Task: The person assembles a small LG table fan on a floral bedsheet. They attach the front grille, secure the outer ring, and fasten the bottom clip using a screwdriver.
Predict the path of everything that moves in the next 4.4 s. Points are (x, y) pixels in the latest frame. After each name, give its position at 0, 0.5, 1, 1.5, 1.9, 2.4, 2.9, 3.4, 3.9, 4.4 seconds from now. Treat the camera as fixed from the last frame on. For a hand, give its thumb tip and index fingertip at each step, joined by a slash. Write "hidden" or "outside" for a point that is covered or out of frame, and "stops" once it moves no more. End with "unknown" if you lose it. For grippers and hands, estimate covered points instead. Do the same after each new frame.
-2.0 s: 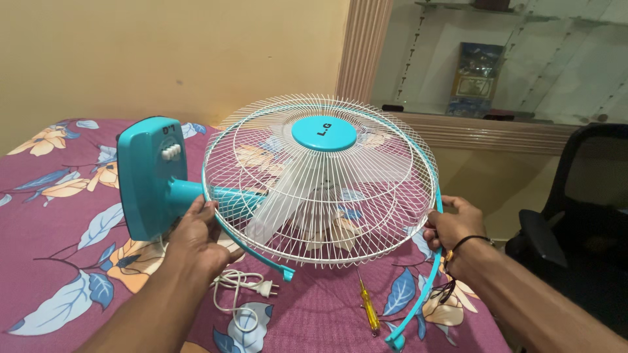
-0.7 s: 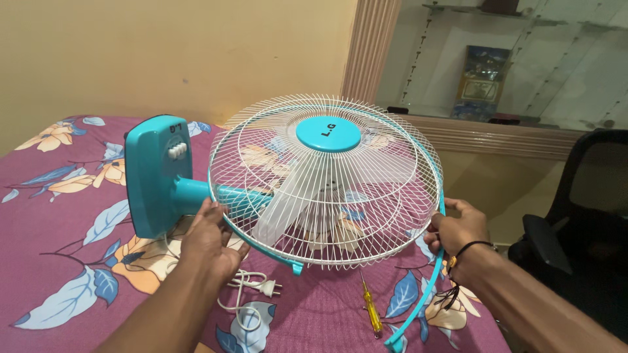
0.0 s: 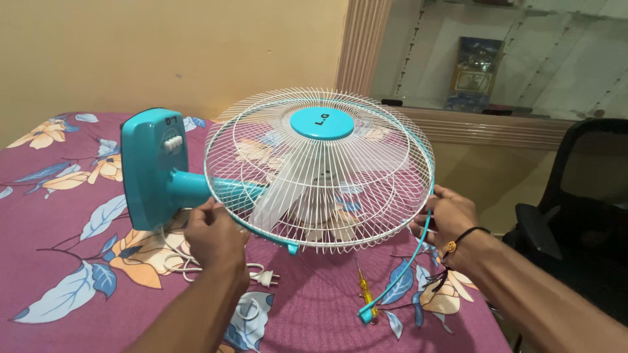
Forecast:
teal grille locking ring: (428, 218) (424, 217) (363, 237) (354, 237) (347, 234) (337, 229) (331, 227) (325, 218) (324, 225) (326, 226)
left hand: (222, 204)/(223, 201) (235, 206)/(231, 212) (252, 211)/(240, 205) (258, 209)/(247, 205) (332, 246)/(238, 204) (307, 229)/(252, 207) (297, 229)/(272, 229) (284, 218)/(264, 218) stops
right hand: (430, 200)/(425, 189) (430, 199)/(421, 185) (426, 197)/(422, 186) (423, 196)/(419, 188) (426, 199)/(431, 191) (425, 200)/(428, 191) (422, 199)/(421, 190) (415, 195)/(419, 190) (418, 194)/(415, 205) (381, 209)/(401, 183)

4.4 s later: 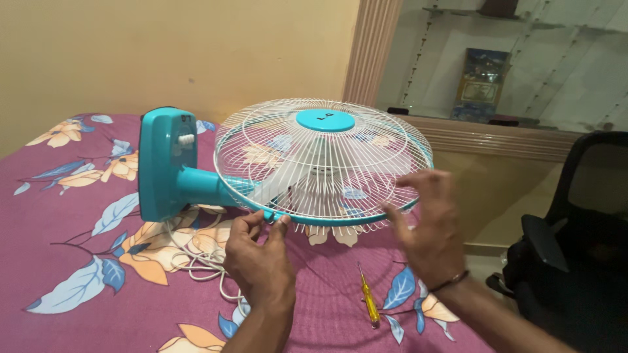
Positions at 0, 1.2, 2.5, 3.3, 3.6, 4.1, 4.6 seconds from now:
teal grille locking ring: (326, 222) (320, 207) (317, 211) (318, 212) (320, 219) (324, 229) (319, 263)
left hand: (285, 218)/(262, 215) (278, 201)/(258, 200) (261, 201)/(245, 193) (242, 196)/(228, 186) (232, 197)/(221, 190) (225, 198)/(216, 190) (200, 222)/(197, 214)
right hand: (379, 205)/(398, 179) (332, 231)/(318, 157) (314, 234)/(311, 160) (433, 133)/(438, 127) (433, 140)/(428, 150) (408, 108)/(384, 134) (409, 129)/(391, 142)

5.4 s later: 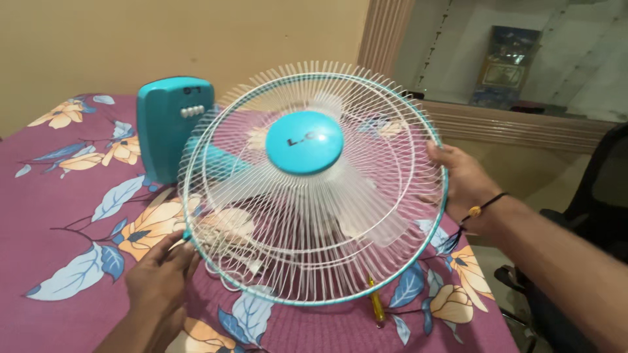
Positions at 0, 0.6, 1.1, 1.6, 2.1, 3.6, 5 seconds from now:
teal table fan with white grille: (297, 178) (298, 180) (296, 174) (299, 182) (289, 185) (297, 185) (303, 190)
teal grille locking ring: (312, 302) (300, 300) (295, 304) (307, 320) (441, 207) (447, 189) (446, 167)
left hand: (187, 249)/(184, 236) (186, 219)/(186, 206) (188, 222)/(186, 210) (184, 233)/(182, 223) (169, 281)/(174, 273) (180, 252)/(176, 239) (186, 255)/(184, 243)
right hand: (428, 141)/(413, 145) (433, 161)/(417, 169) (436, 162)/(432, 164) (451, 87)/(449, 89) (371, 66)/(368, 84) (358, 63)/(365, 83) (278, 86)/(279, 89)

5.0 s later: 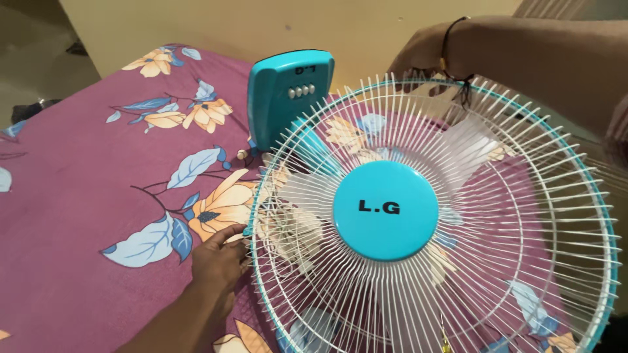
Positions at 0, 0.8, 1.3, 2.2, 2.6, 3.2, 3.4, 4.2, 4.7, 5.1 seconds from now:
teal table fan with white grille: (388, 211) (389, 208) (390, 206) (404, 199) (408, 198) (402, 194) (395, 191) (397, 198) (396, 188) (405, 185)
teal grille locking ring: (610, 250) (617, 258) (605, 261) outside (406, 335) (390, 321) (379, 316) outside (352, 251) (362, 259)
left hand: (247, 244)/(247, 229) (246, 240)/(246, 226) (242, 236)/(244, 222) (261, 197)/(263, 186) (279, 180)/(281, 171) (278, 175)/(282, 173) (275, 175)/(279, 173) (290, 173)/(285, 172) (305, 187)/(288, 141) (303, 186)/(304, 152)
right hand: (391, 80)/(389, 83) (392, 70)/(391, 76) (405, 48)/(397, 46) (563, 119)/(600, 106) (549, 189)/(594, 191) (540, 191)/(583, 194) (564, 192)/(614, 194) (297, 223)/(303, 169) (315, 212)/(324, 159) (321, 218)/(328, 163)

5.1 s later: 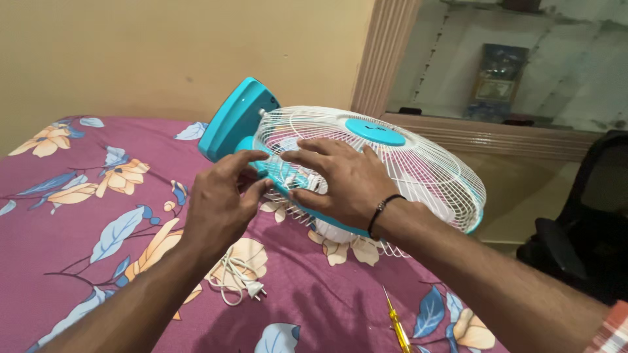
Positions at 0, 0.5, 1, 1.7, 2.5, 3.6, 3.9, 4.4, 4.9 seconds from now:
teal table fan with white grille: (348, 157) (352, 171) (351, 175) (326, 172) (324, 168) (336, 168) (341, 173) (335, 173) (337, 170)
teal grille locking ring: (334, 223) (359, 224) (365, 223) (345, 214) (341, 213) (343, 189) (350, 200) stops
yellow screwdriver: (398, 327) (398, 327) (398, 327) (398, 327) (387, 327) outside outside outside outside
left hand: (273, 180)/(266, 154) (274, 178)/(262, 160) (269, 183)/(266, 175) (262, 180)/(256, 178) (260, 172)/(254, 170) (259, 159)/(253, 158) (263, 169)/(256, 153) (266, 162)/(249, 144) (264, 163)/(254, 151)
right hand: (295, 198)/(288, 157) (397, 195)/(389, 168) (496, 300)/(505, 264) outside (403, 346)/(407, 334) outside (435, 340)/(440, 327) outside/(401, 348) outside

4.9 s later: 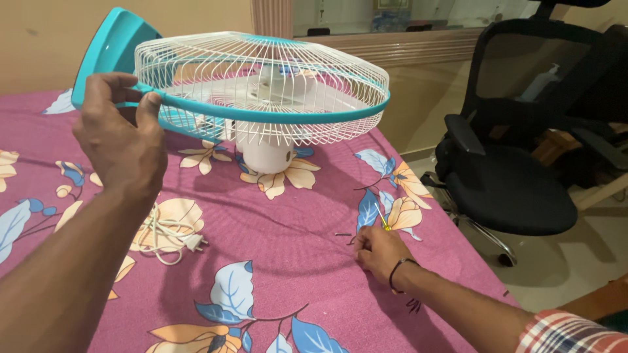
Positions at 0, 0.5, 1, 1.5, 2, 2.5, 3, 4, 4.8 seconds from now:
teal table fan with white grille: (241, 92) (238, 92) (242, 92) (245, 100) (250, 98) (241, 93) (224, 95) (196, 85) (210, 84)
teal grille locking ring: (267, 117) (261, 116) (271, 129) (273, 128) (277, 132) (266, 125) (258, 134) (244, 129) (268, 129)
small metal screw: (342, 234) (342, 234) (342, 234) (342, 234) (346, 230) (368, 211) (278, 162) (143, 120) (144, 112)
left hand: (151, 101)/(133, 87) (152, 98)/(139, 92) (153, 105)/(141, 101) (158, 105)/(146, 102) (157, 110)/(143, 102) (160, 105)/(135, 93) (167, 117)/(156, 102) (168, 114)/(135, 107) (172, 114)/(165, 104)
right hand: (362, 254)/(358, 253) (376, 215)/(374, 213) (368, 238)/(366, 237) (368, 233)/(363, 227) (354, 234)/(348, 230) (377, 211)/(376, 210) (313, 166)/(315, 162) (200, 130)/(209, 127) (198, 126)/(204, 123)

